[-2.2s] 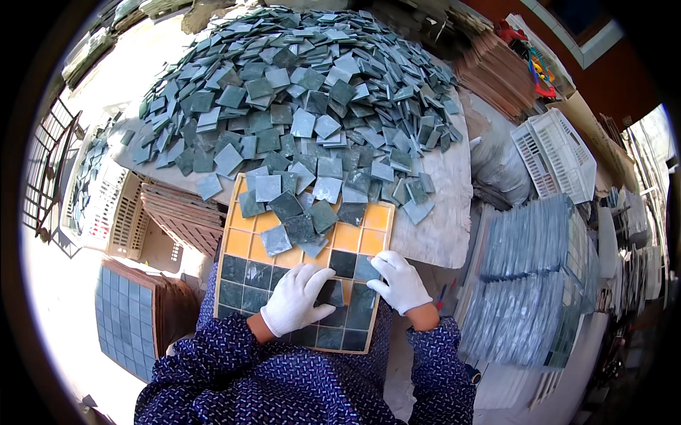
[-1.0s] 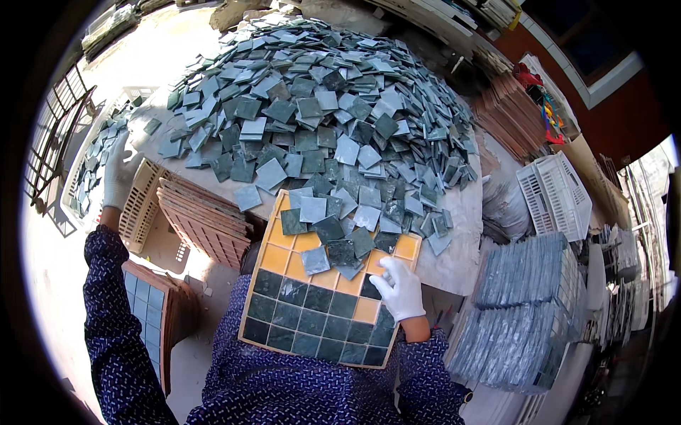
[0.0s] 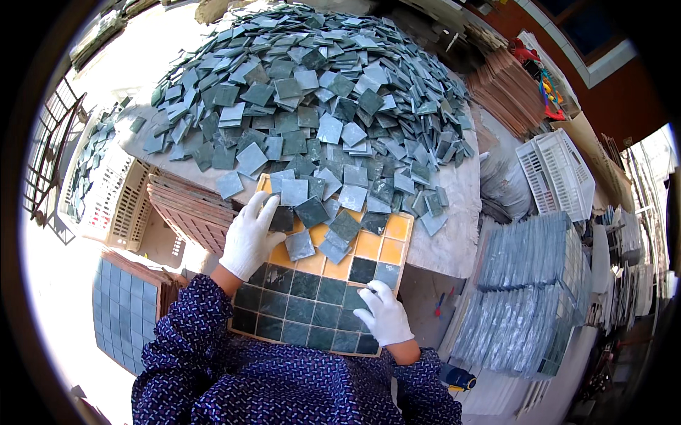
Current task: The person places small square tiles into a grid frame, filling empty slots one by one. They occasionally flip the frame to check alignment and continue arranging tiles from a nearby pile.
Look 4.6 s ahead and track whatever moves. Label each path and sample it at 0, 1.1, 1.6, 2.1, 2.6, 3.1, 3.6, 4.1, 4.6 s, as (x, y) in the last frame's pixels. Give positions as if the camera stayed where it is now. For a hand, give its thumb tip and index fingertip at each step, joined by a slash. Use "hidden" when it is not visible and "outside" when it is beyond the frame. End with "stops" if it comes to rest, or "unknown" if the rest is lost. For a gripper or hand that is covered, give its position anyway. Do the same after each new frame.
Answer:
green square tile: (344, 225) (391, 225) (403, 240) (389, 249) (391, 249) (393, 249) (396, 249) (396, 249) hidden
grey-green square tile: (334, 248) (347, 240) (341, 245) (339, 244) (351, 241) (343, 238) (344, 242) (335, 265) (339, 266)
dark green square tile: hidden hidden (331, 254) (327, 254) (318, 267) (333, 263) (325, 263) (318, 243) (344, 239)
left hand: (280, 235)/(276, 198) (338, 252)/(346, 224) (322, 258)/(324, 249) (324, 275)/(326, 241) (311, 267)/(315, 256) (327, 280)/(331, 251) (320, 279)/(324, 252) (313, 259)/(312, 227) (338, 256)/(340, 226)
right hand: (356, 313)/(361, 293) (396, 227)/(396, 216) (411, 247)/(416, 239) (387, 259)/(393, 252) (358, 241)/(358, 229) (352, 242)/(352, 227) (348, 246)/(350, 226) (337, 277)/(339, 261) (377, 228)/(392, 205)

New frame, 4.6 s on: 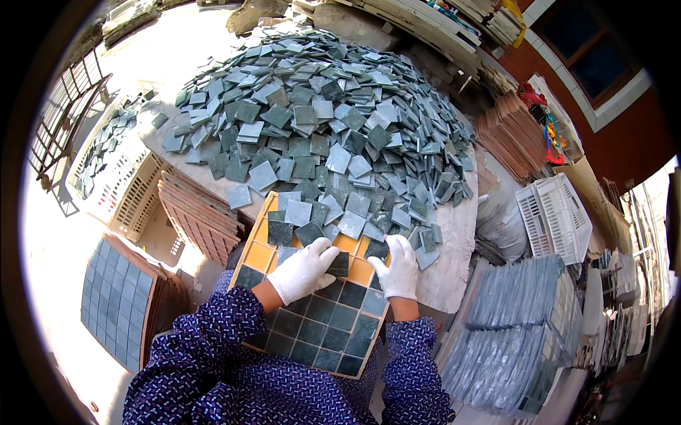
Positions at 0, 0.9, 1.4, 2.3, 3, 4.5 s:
blue-grey square tile: (287, 255) (287, 255) (287, 255) (287, 255) (287, 255) (276, 243)
dark speckled square tile: (280, 233) (280, 233) (280, 233) (280, 233) (280, 233) (275, 217)
dark green square tile: (337, 263) (331, 258) (285, 285) (277, 283) (281, 292) (271, 291)
green square tile: hidden hidden hidden (329, 217) (342, 239) (329, 257)
left hand: (330, 278)/(336, 250) (323, 272)/(330, 248) (283, 302)/(283, 274) (281, 301)/(278, 274) (285, 309)/(284, 282) (270, 260)/(265, 218)
right hand: (370, 257)/(386, 236) (368, 279)/(368, 264) (322, 254)/(334, 226) (325, 221)/(330, 208) (353, 235)/(354, 224) (326, 271)/(336, 244)

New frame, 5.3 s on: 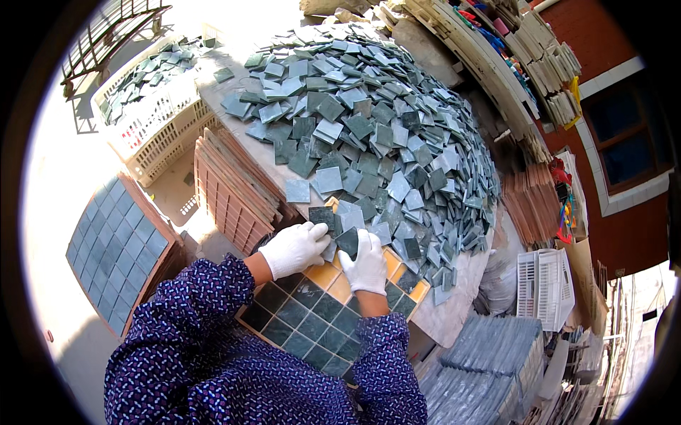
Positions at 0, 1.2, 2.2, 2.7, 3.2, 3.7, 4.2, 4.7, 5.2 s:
blue-grey square tile: (327, 250) (311, 270) (311, 270) (341, 262) (322, 273) stops
dark speckled square tile: (321, 218) (331, 207) (295, 247) (302, 259) (304, 259) (304, 254) stops
dark green square tile: (348, 242) (357, 267) (357, 267) hidden hidden hidden hidden hidden hidden
green square tile: hidden (354, 238) (354, 238) (354, 238) (354, 238) (354, 239) (340, 254) stops
left hand: (318, 262)/(326, 241) (322, 221)/(331, 192) (285, 260)/(298, 234) (291, 272)/(308, 250) (294, 272)/(310, 247) (309, 300)/(319, 260) (308, 273)/(299, 226) (324, 223)/(336, 192) (318, 193)/(328, 173)
right hand: (340, 252)/(361, 230) (388, 227)/(386, 219) (317, 293)/(331, 271) (354, 260)/(354, 253) (330, 277)/(336, 265) (352, 253)/(359, 227) (336, 265)/(348, 244) (342, 230)/(351, 206) (353, 213)/(350, 205)

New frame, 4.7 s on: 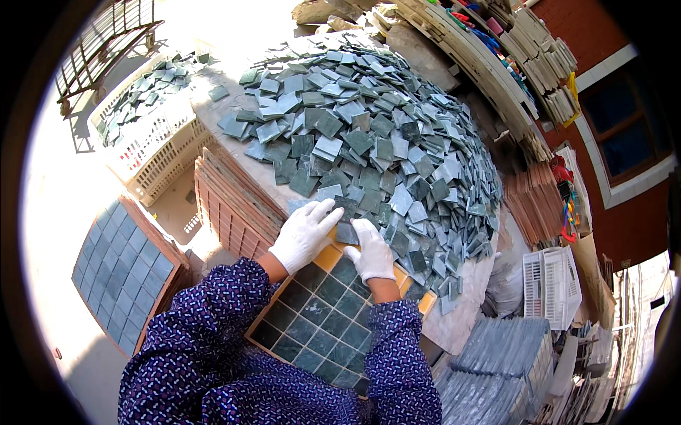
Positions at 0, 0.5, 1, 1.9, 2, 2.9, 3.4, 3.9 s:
dark green square tile: hidden hidden (365, 226) (363, 223) (343, 235) hidden hidden hidden
grey-green square tile: hidden hidden hidden hidden hidden (382, 256) (377, 246) (380, 237)
left hand: (328, 241)/(339, 210) (321, 212)/(330, 191) (323, 285)/(328, 249) (331, 282)/(327, 242) (327, 279)/(321, 239) (345, 278)/(350, 238) (338, 263)/(347, 232) (353, 263)/(366, 236)
right hand: (347, 246)/(355, 222) (357, 229)/(354, 221) (338, 253)/(342, 239) (374, 221)/(376, 215) (357, 228)/(357, 222) (398, 248)/(422, 234) (383, 246)/(389, 235) (379, 248)/(386, 233)

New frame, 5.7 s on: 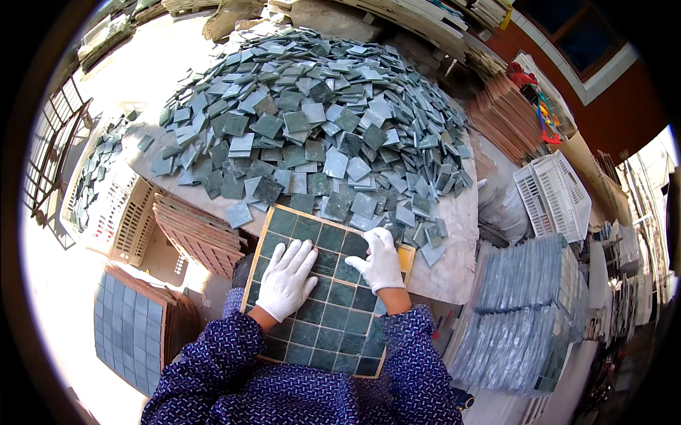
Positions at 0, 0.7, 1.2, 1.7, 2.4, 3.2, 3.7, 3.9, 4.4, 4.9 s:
green square tile: hidden hidden hidden (373, 204) (357, 241) stops
dark speckled square tile: hidden (384, 230) (380, 251) stops
green square tile: hidden hidden (412, 232) (394, 234) (403, 258) (398, 257) hidden hidden hidden (401, 258)
left hand: (314, 280)/(316, 249) (350, 257)/(359, 232) (379, 237)/(388, 207) (361, 200)/(363, 197) (347, 257)/(355, 236) (372, 261)/(375, 233) (344, 274)/(344, 238) (351, 277)/(350, 241) (356, 342)/(357, 302) (361, 350)/(364, 312)
right hand: (351, 258)/(367, 236) (375, 246)/(390, 217) (405, 223)/(410, 216) (381, 241)/(386, 224) (396, 267)/(406, 244) (396, 269)/(396, 257) (383, 257)/(389, 240) (379, 254)/(386, 237) (379, 256)/(386, 236) (386, 319)/(406, 283)

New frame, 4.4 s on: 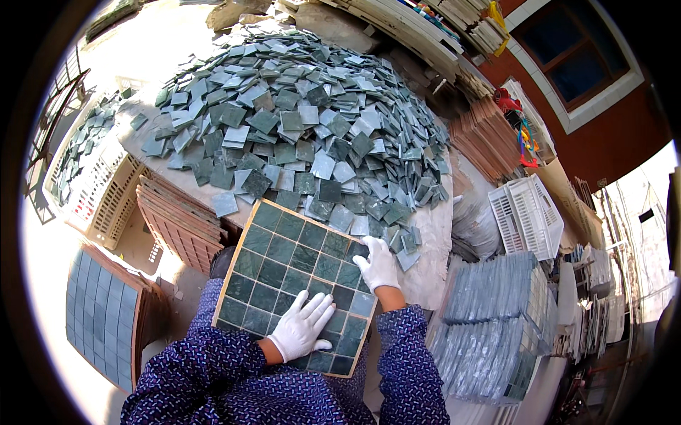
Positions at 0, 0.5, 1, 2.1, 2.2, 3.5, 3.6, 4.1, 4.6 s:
pale blue-grey square tile: (363, 304) (363, 304) (361, 302) (368, 301) (370, 303) (346, 299) (348, 294) (283, 262) (293, 279)
left hand: (329, 341)/(332, 301) (334, 349)/(338, 312) (333, 359)/(342, 323) (329, 345)/(333, 312) (328, 345)/(333, 312) (271, 284)/(277, 264) (269, 276)/(275, 261) (247, 271)/(249, 259) (253, 284)/(259, 278)
right hand: (354, 259)/(363, 240) (359, 320)/(380, 286) (350, 318)/(365, 297) (370, 307)/(376, 297) (367, 311)/(372, 302) (345, 299)/(349, 287) (347, 296)/(351, 285) (291, 260)/(291, 250) (288, 284)/(288, 263)

